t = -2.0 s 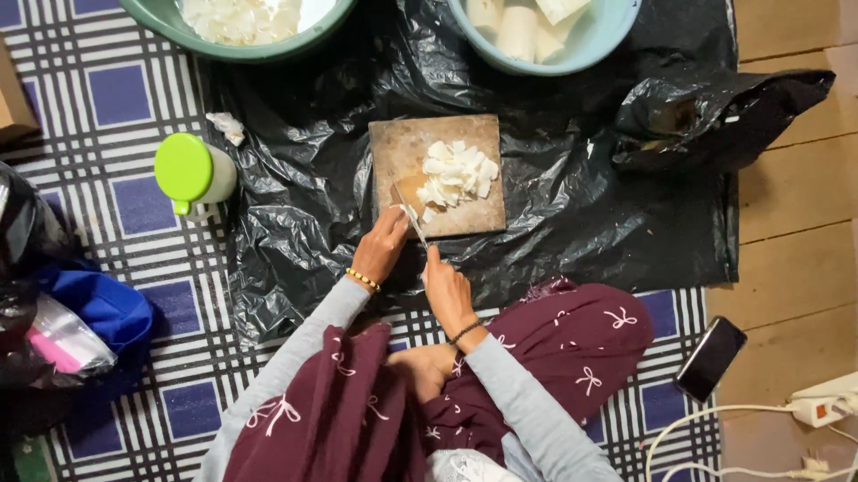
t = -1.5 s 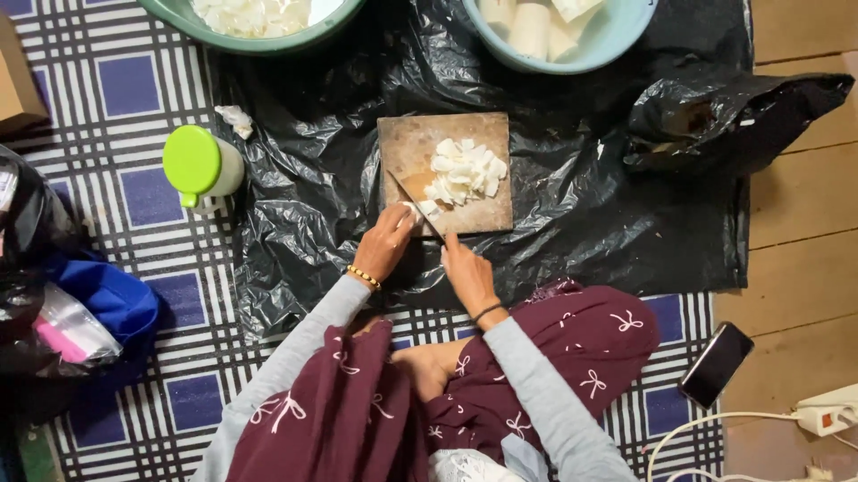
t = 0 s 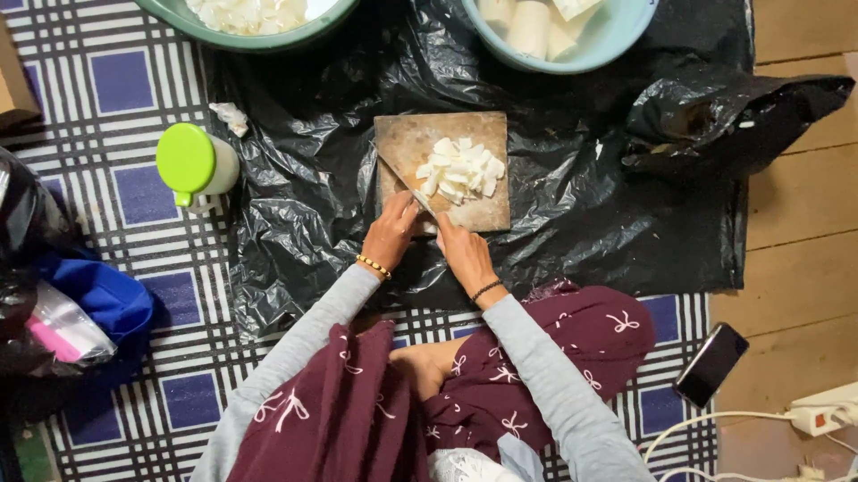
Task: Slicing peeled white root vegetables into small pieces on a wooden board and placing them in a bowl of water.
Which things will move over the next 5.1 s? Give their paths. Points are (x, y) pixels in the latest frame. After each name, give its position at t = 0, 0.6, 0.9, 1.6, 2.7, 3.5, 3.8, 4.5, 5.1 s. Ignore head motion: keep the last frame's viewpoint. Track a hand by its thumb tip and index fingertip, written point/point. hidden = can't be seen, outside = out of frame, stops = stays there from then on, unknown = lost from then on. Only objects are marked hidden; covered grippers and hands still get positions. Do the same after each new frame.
red-handled kitchen knife: (418, 198) (420, 198) (430, 226) (431, 225) (463, 207) (433, 218) (427, 236) (421, 225) (422, 229)
chunk of peeled white root vegetable: (418, 201) (413, 200) (390, 202) (382, 205) (389, 208) (397, 206) (402, 208) (404, 205) (397, 203)
pile of white vegetable slices: (461, 170) (461, 170) (461, 170) (461, 170) (436, 156) (443, 166) stops
left hand: (412, 216)/(418, 203) (408, 216)/(412, 204) (388, 215)/(380, 195) (380, 217)/(371, 200) (383, 218)/(377, 202) (397, 222)/(397, 209) (401, 221)/(402, 212) (402, 220)/(404, 211) (398, 218)/(397, 215)
right hand: (442, 233)/(443, 226) (442, 234)/(446, 228) (445, 259)/(449, 253) (453, 256)/(459, 248) (494, 228)/(498, 220) (456, 238)/(460, 234) (450, 267)/(450, 259) (442, 260)/(443, 251) (444, 262)/(448, 255)

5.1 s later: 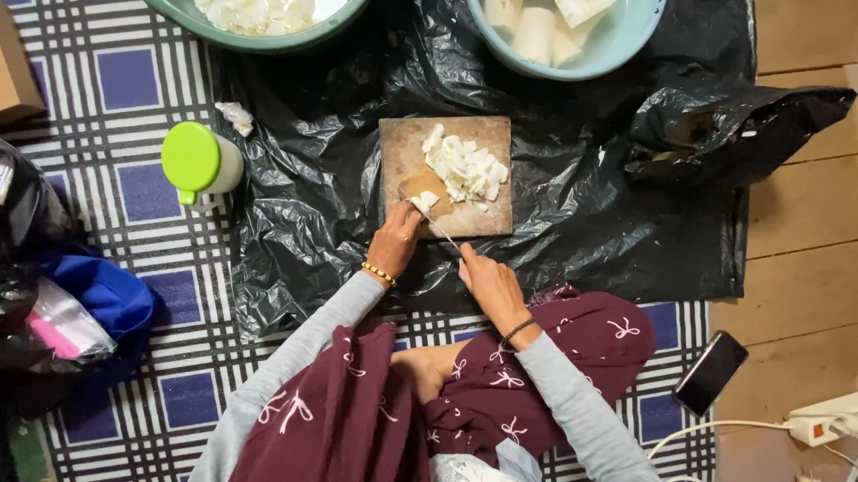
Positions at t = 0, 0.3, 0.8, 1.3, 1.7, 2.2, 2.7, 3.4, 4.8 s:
red-handled kitchen knife: (441, 232) (437, 228) (427, 209) (438, 234) (419, 215) (439, 242) (426, 223) (439, 237) (426, 220)
right hand: (463, 265)/(466, 258) (459, 259)/(461, 253) (453, 243)/(457, 241) (456, 265)/(458, 257) (442, 244)/(445, 239) (459, 271)/(461, 263) (449, 256)/(449, 241) (457, 267)/(461, 260) (450, 258)/(451, 248)

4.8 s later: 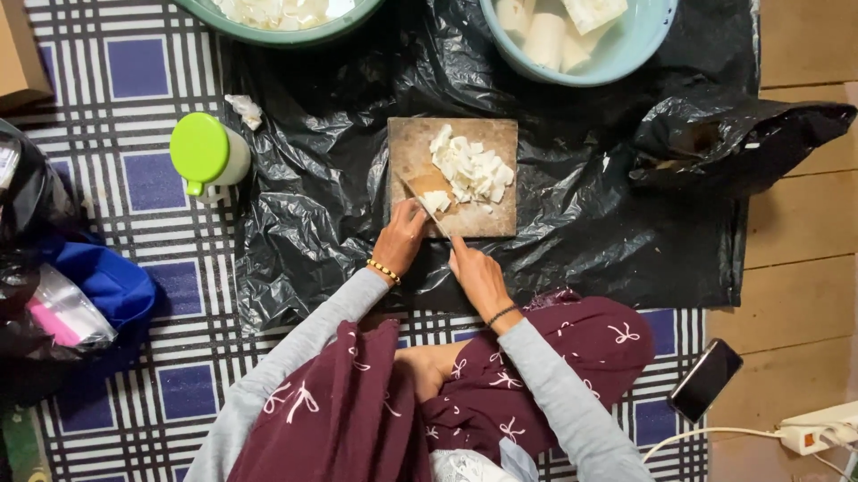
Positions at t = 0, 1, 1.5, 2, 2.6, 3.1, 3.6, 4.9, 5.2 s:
red-handled kitchen knife: (432, 217) (443, 226) (450, 225) (441, 228) (432, 212) (438, 227) (437, 224) stops
left hand: (425, 220)/(421, 218) (420, 217)/(419, 213) (412, 222)/(421, 207) (419, 220)/(420, 202) (418, 219)/(423, 205) (414, 216)/(419, 206) (414, 219)/(419, 206) (411, 229)/(413, 211) (412, 234)/(413, 218)
right hand: (454, 255)/(455, 246) (463, 265)/(468, 258) (466, 261)/(460, 239) (462, 269)/(457, 244) (451, 250)/(447, 230) (456, 264)/(452, 241) (458, 261)/(451, 237) (447, 262)/(444, 237) (453, 264)/(446, 243)

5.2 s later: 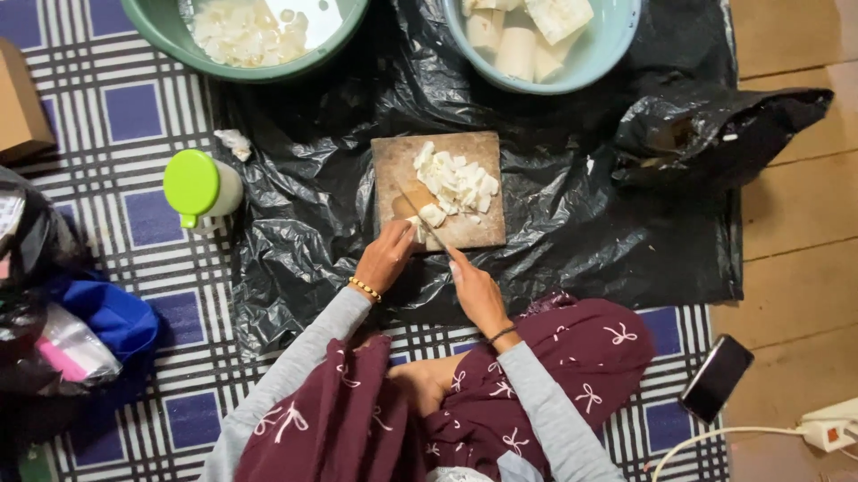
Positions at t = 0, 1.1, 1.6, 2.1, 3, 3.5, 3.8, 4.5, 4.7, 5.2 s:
red-handled kitchen knife: (433, 232) (426, 236) (425, 241) (411, 214) (416, 232) (404, 211) (413, 227) (400, 207) (410, 215) (419, 230)
chunk of peeled white root vegetable: (416, 226) (404, 230) (406, 216) (409, 219) (399, 211) (400, 216) (401, 212) stops
left hand: (415, 241)/(415, 225) (396, 243)/(402, 230) (400, 231)/(404, 219) (403, 230)/(408, 216) (393, 224)/(398, 214) stops
right hand: (456, 269)/(449, 249) (451, 270)/(446, 253) (446, 275)/(443, 256) (429, 249)/(431, 233) (437, 265)/(433, 248) (425, 242)/(425, 229) (433, 257)/(430, 241) (422, 236)/(422, 220) (431, 241)/(430, 225) (438, 257)/(433, 243)

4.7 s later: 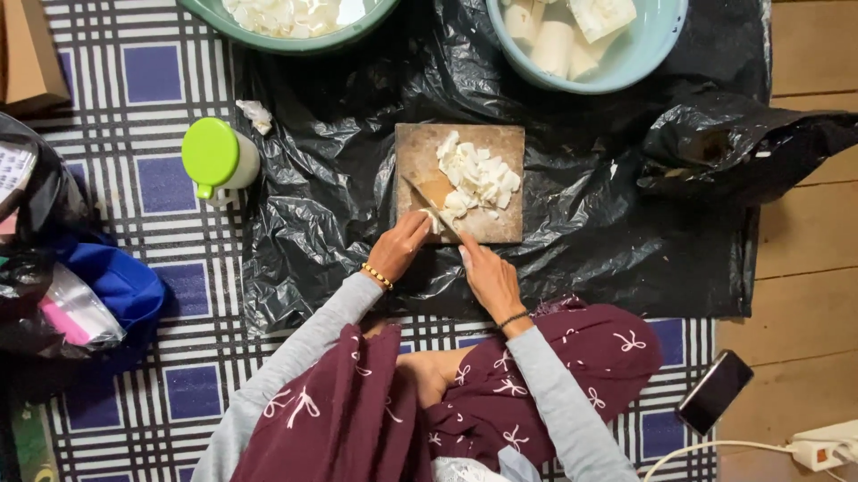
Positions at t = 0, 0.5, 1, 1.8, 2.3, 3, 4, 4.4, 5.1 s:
red-handled kitchen knife: (442, 222) (452, 239) (434, 217) (437, 216) (445, 238) (456, 229) (494, 296) (479, 283) (501, 195)
left hand: (426, 229)/(431, 217) (427, 227)/(431, 218) (424, 231)/(430, 214) (430, 230)/(435, 219) (425, 229)/(426, 221) (424, 236)/(429, 223) (455, 354)/(451, 332) (388, 265)/(376, 260) (413, 207)/(414, 188)
right hand: (464, 253)/(461, 234) (472, 271)/(465, 254) (453, 250)/(449, 232) (458, 254)/(457, 235) (467, 272)/(461, 254) (473, 254)/(468, 238) (489, 334)/(520, 288) (479, 313)/(489, 278) (527, 245)/(523, 236)

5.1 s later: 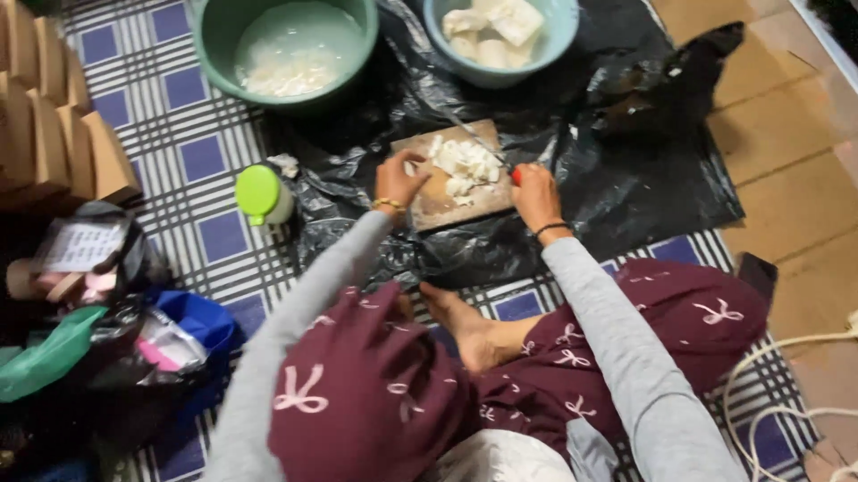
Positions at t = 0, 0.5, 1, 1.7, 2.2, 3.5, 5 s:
red-handled kitchen knife: (489, 150) (496, 142) (488, 147) (484, 146) (458, 41) outside outside
square wooden cutting board: (454, 174) (454, 174) (430, 177) (427, 180) (437, 140) outside outside
chunk of peeled white root vegetable: hidden hidden (406, 216) (375, 221) (373, 205) (204, 2) (747, 32)
pile of white vegetable slices: (466, 165) (466, 165) (426, 154) (434, 146) (451, 84) hidden outside
black smartphone: (756, 274) (756, 274) (756, 274) (756, 274) hidden (745, 248) hidden
left hand: (426, 174)/(424, 161) (411, 203)/(397, 200) (411, 207)/(401, 215) (398, 216)/(382, 214) (393, 205)/(389, 196) outside (680, 21)/(653, 59)
right hand: (519, 185)/(515, 179) (511, 181)/(518, 182) (494, 188)/(501, 185) (489, 178)/(491, 181) (474, 74)/(475, 81) outside outside

